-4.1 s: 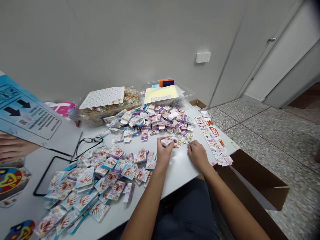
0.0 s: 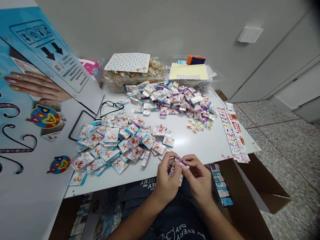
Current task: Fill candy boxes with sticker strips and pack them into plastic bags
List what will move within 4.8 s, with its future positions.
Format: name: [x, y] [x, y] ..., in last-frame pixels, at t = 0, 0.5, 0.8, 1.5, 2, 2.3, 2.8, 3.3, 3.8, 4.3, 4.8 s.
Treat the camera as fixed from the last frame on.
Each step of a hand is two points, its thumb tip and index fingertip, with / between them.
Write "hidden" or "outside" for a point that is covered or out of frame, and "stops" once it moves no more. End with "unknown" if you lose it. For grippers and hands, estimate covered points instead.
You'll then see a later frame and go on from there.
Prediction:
small purple candy box: [177, 171] [175, 173] [176, 174] [177, 179] [178, 179] [177, 183] [172, 181] [170, 168] [135, 141] [119, 134] [123, 137]
left hand: [179, 159]/[180, 160] [165, 164]/[177, 159] [170, 163]/[175, 169] [180, 158]/[179, 168] [180, 159]/[178, 169] [181, 160]/[178, 171] [171, 154]/[171, 170] [162, 153]/[171, 161] [141, 143]/[137, 133] [128, 138]/[126, 132] [130, 140]/[121, 130]
right hand: [182, 166]/[183, 167] [181, 166]/[181, 164] [182, 170]/[187, 179] [184, 181]/[190, 189] [183, 180]/[191, 190] [184, 183]/[194, 194] [178, 181]/[190, 191] [170, 175]/[174, 183] [187, 161]/[181, 160] [230, 143]/[225, 145] [232, 131]/[229, 122]

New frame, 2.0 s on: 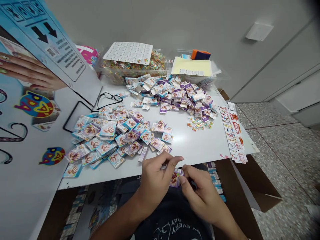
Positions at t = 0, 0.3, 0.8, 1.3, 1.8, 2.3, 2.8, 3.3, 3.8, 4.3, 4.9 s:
small purple candy box: [175, 178] [175, 182] [170, 179] [168, 166] [132, 136] [116, 128] [121, 131] stops
colorful sticker strip: hidden hidden hidden hidden hidden hidden [232, 131] [232, 131] [229, 127] [244, 177] [180, 170]
left hand: [179, 157]/[176, 168] [180, 159]/[176, 169] [170, 152]/[169, 168] [161, 150]/[169, 159] [139, 138]/[135, 128] [126, 133]/[123, 126] [128, 134]/[119, 124] [144, 143]/[146, 138] [162, 159]/[168, 159] [200, 187]/[196, 155] [182, 157]/[186, 165]
right hand: [181, 178]/[188, 190] [181, 181]/[191, 194] [176, 179]/[187, 191] [167, 173]/[171, 182] [186, 160]/[179, 158] [230, 143]/[225, 145] [231, 131]/[230, 123] [230, 132]/[228, 127] [229, 130]/[226, 123] [248, 176]/[245, 165] [183, 179]/[191, 160]

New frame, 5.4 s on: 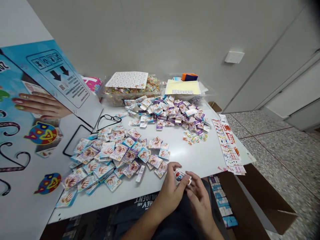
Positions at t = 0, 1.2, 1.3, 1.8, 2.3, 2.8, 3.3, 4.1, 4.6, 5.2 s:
small purple candy box: hidden [180, 121] [181, 120] [191, 152] [183, 157] [182, 160] [181, 163] [182, 163] [184, 167] [176, 165]
colorful sticker strip: [182, 177] hidden hidden [207, 149] [189, 170] [190, 171] [189, 172] [184, 152] [194, 160] [188, 159]
left hand: [186, 174]/[183, 170] [189, 125]/[183, 119] [188, 121]/[184, 118] [194, 150]/[186, 158] [184, 156]/[180, 156] [190, 159]/[188, 158] [190, 164]/[187, 161] [192, 166]/[190, 160] [194, 167]/[195, 164] [185, 161]/[185, 167]
right hand: [189, 185]/[189, 172] [190, 141]/[187, 143] [190, 141]/[187, 143] [209, 149]/[207, 153] [191, 161]/[191, 168] [194, 159]/[193, 161] [191, 163]/[188, 161] [190, 158]/[189, 157] [195, 165]/[195, 159] [191, 179]/[183, 169]

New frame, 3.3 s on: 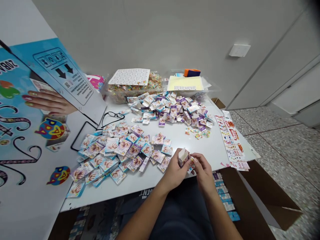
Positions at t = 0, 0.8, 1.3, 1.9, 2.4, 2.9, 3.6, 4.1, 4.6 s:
small purple candy box: [183, 157] [184, 158] [187, 162] [179, 160] [187, 166] [183, 161] [179, 163] [194, 175] [191, 176]
colorful sticker strip: [191, 167] [187, 147] [196, 155] [191, 154] [201, 163] [195, 161] [196, 161] [200, 166] [202, 169]
left hand: [192, 159]/[189, 156] [194, 160]/[192, 155] [196, 162]/[197, 159] [188, 156]/[187, 162] [198, 167]/[196, 171] [195, 161]/[193, 159] [194, 162]/[189, 157] [202, 185]/[200, 176] [203, 183]/[199, 178]
right hand: [194, 158]/[190, 156] [192, 153]/[191, 152] [198, 160]/[198, 155] [194, 173]/[186, 163] [203, 146]/[200, 146] [203, 154]/[199, 151] [195, 157]/[193, 156] [196, 164]/[195, 161] [200, 169]/[198, 170]

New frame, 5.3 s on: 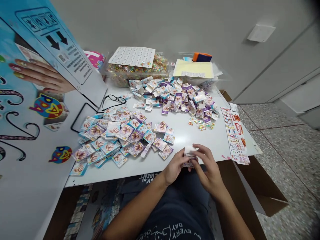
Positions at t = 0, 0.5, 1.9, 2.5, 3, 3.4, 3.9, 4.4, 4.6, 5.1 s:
small purple candy box: [189, 159] [182, 163] [188, 162] [161, 140] [125, 122] [133, 123] stops
colorful sticker strip: hidden hidden hidden hidden [232, 125] [232, 129] [234, 127] [205, 154] [194, 151] [199, 157]
left hand: [190, 155]/[195, 156] [185, 151]/[186, 154] [194, 158]/[194, 151] [165, 137]/[161, 133] [131, 120]/[124, 117] [171, 138]/[173, 141] [189, 149]/[192, 154] [206, 151]/[207, 151] [190, 140]/[199, 142] [200, 158]/[200, 161]
right hand: [195, 161]/[192, 152] [188, 161]/[186, 153] [194, 160]/[193, 149] [196, 152]/[191, 149] [230, 134]/[225, 133] [227, 134]/[224, 121] [238, 125]/[235, 125] [223, 154]/[216, 144] [189, 177]/[189, 154] [205, 150]/[201, 148]

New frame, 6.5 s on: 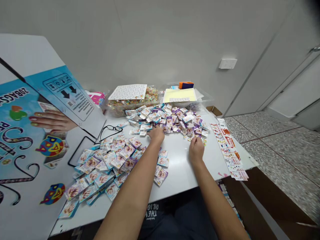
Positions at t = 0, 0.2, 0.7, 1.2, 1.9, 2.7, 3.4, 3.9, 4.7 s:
small purple candy box: [153, 131] [150, 125] [178, 153] [177, 168] [171, 205] [181, 193] [175, 190] [174, 191] [169, 195]
colorful sticker strip: [197, 138] [194, 143] [187, 158] [191, 172] [181, 196] hidden hidden hidden hidden
left hand: [164, 130]/[159, 128] [160, 128]/[157, 126] [183, 151]/[179, 149] [186, 168]/[178, 161] [184, 218]/[180, 198] [191, 200]/[192, 196] [173, 179]/[181, 180] [172, 177]/[179, 183] [174, 183]/[175, 186]
right hand: [195, 138]/[191, 140] [192, 137]/[191, 137] [183, 156]/[183, 153] [188, 168]/[190, 162] [182, 197]/[181, 192] [178, 196]/[184, 169] [182, 189]/[179, 186] [181, 189]/[177, 189] [174, 189]/[168, 183]

